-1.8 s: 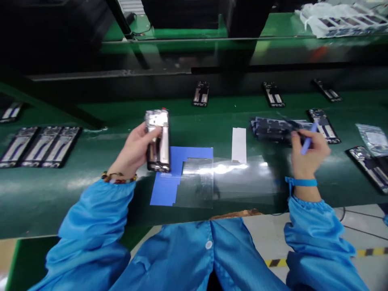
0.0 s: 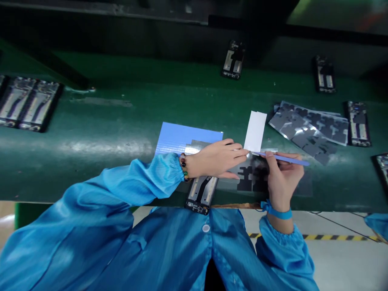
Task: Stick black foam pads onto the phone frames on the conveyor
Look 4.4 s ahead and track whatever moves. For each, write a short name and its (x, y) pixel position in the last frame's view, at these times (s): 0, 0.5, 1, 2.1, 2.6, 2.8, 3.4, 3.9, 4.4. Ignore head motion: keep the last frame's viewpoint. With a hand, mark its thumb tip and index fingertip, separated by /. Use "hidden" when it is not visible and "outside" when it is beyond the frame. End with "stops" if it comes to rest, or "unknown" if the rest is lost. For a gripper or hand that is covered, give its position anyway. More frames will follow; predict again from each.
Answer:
blue tweezers: (281, 158) (282, 158) (291, 174) (230, 212) (247, 168) (226, 152) (233, 156) (230, 164) (259, 169)
phone frame: (203, 187) (203, 187) (203, 187) (206, 176) (204, 179) (204, 179) (204, 179) (206, 178) (207, 177)
left hand: (239, 178)/(243, 159) (240, 178)/(242, 161) (219, 178)/(227, 164) (198, 210)/(199, 208) (184, 170)/(186, 160) (187, 165)/(187, 153) (192, 167)/(191, 154) (201, 163)/(206, 157) (200, 164)/(203, 162)
right hand: (267, 151)/(277, 156) (268, 151)/(279, 156) (277, 165)/(287, 173) (215, 207)/(227, 214) (235, 163)/(243, 163) (214, 150)/(226, 151) (219, 152)/(234, 156) (219, 160)/(232, 164) (245, 164)/(259, 169)

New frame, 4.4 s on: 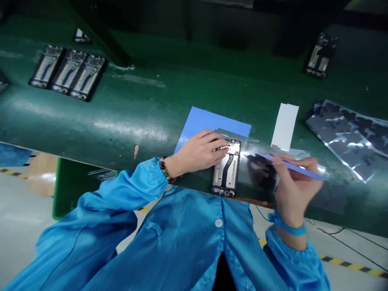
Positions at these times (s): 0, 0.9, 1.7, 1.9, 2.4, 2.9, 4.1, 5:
blue tweezers: (291, 167) (322, 188) (262, 171) (262, 170) (261, 171) (262, 173) (287, 167) (293, 157)
phone frame: (227, 167) (225, 160) (227, 168) (227, 168) (226, 168) (227, 168) (228, 167) (237, 71)
black foam pad: hidden (280, 171) (230, 157) (230, 158) (230, 158) (230, 158) (230, 160) (236, 65)
left hand: (222, 153)/(225, 152) (252, 199)/(254, 180) (224, 153)/(230, 143) (224, 153)/(229, 143) (224, 152)/(229, 143) (224, 152)/(229, 143) (220, 155)/(236, 150) (217, 85)/(237, 82)
right hand: (274, 159)/(289, 168) (309, 177)/(321, 188) (251, 161)/(262, 172) (250, 160)/(261, 170) (251, 161)/(262, 173) (251, 162)/(262, 174) (277, 161)/(289, 167) (288, 150)/(289, 154)

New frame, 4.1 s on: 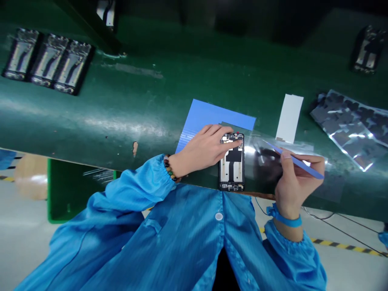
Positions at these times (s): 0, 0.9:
blue tweezers: (294, 160) (299, 150)
phone frame: (232, 162) (244, 58)
black foam pad: (234, 154) (242, 52)
left hand: (223, 150)/(240, 144) (221, 74)/(242, 71)
right hand: (283, 154)/(295, 160) (294, 143)/(294, 147)

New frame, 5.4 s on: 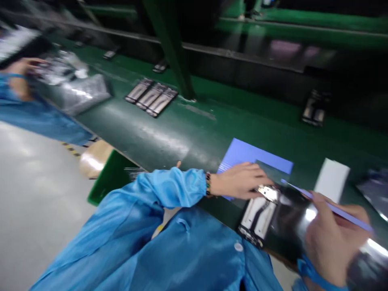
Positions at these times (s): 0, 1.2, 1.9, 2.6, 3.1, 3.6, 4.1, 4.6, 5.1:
blue tweezers: (327, 205) (303, 214) outside outside outside (310, 234) (303, 234) (303, 234) (347, 224)
black foam pad: hidden hidden (334, 243) (331, 239) (336, 232) (272, 204) (268, 203) stops
left hand: (266, 198)/(271, 185) (260, 194)/(264, 192) (301, 259)/(303, 239) (298, 268)/(304, 238) (267, 195)/(278, 189) (258, 194)/(270, 187) (259, 194)/(271, 186) (259, 195)/(269, 192) (262, 178)/(269, 172)
right hand: (312, 199)/(334, 218) (298, 206)/(311, 221) (384, 266)/outside (374, 263)/outside (380, 261)/outside (301, 221)/(314, 241) (295, 219)/(306, 240) (294, 218)/(305, 239) (362, 225)/(343, 220)

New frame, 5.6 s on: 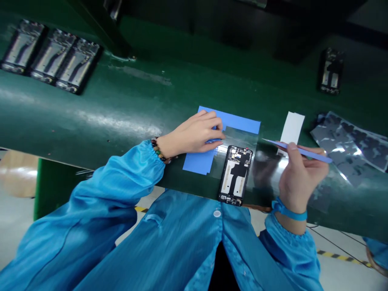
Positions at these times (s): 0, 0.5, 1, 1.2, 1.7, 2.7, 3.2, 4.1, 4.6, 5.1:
blue tweezers: (297, 150) (322, 167) (319, 166) (318, 165) (319, 166) (255, 214) (268, 213) (306, 199) (303, 196) (309, 137)
phone frame: (235, 175) (235, 175) (235, 175) (235, 175) (235, 175) (238, 176) (238, 178) (285, 27) stops
phone frame: (114, 8) (114, 8) (114, 8) (114, 8) (114, 8) (114, 8) (114, 8) (114, 8) outside (223, 143)
black foam pad: (239, 168) (239, 168) (239, 168) (239, 168) (239, 168) (243, 170) (243, 170) (289, 19) stops
left hand: (223, 143)/(222, 140) (265, 167)/(269, 161) (271, 166)/(278, 158) (271, 166)/(279, 157) (271, 166)/(279, 157) (219, 205)/(219, 202) (220, 198)/(222, 198) (209, 54)/(209, 41) outside/(164, 7) (236, 130)/(240, 106)
right hand: (289, 144)/(296, 152) (313, 158)/(325, 170) (310, 158)/(318, 166) (311, 158)/(317, 166) (311, 157)/(318, 166) (243, 205)/(254, 216) (258, 201)/(269, 211) (295, 183)/(301, 194) (293, 181)/(298, 189) (301, 129)/(304, 139)

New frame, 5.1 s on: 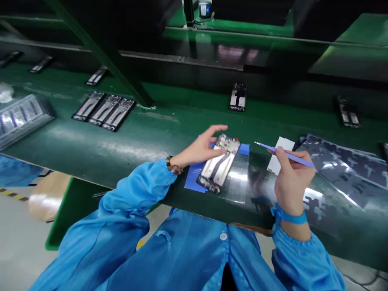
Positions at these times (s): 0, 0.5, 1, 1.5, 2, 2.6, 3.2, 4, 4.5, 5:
blue tweezers: (286, 155) (245, 154) (266, 172) (259, 176) (297, 189) (309, 185) (313, 187) (255, 222) (264, 221) (343, 225)
phone frame: (219, 163) (231, 190) stops
left hand: (226, 152)/(228, 134) (231, 173)/(231, 167) (228, 175)/(233, 166) (227, 175)/(231, 171) (228, 175)/(232, 171) (263, 184)/(267, 175) (267, 186)/(273, 174) (219, 219)/(222, 219) (222, 219)/(224, 217) (271, 230)/(280, 207)
right hand: (276, 149)/(284, 157) (237, 150)/(247, 155) (254, 164)/(267, 173) (249, 171)/(259, 178) (286, 180)/(298, 191) (299, 177)/(311, 188) (302, 177)/(313, 190) (242, 217)/(253, 224) (254, 214)/(266, 221) (327, 211)/(343, 226)

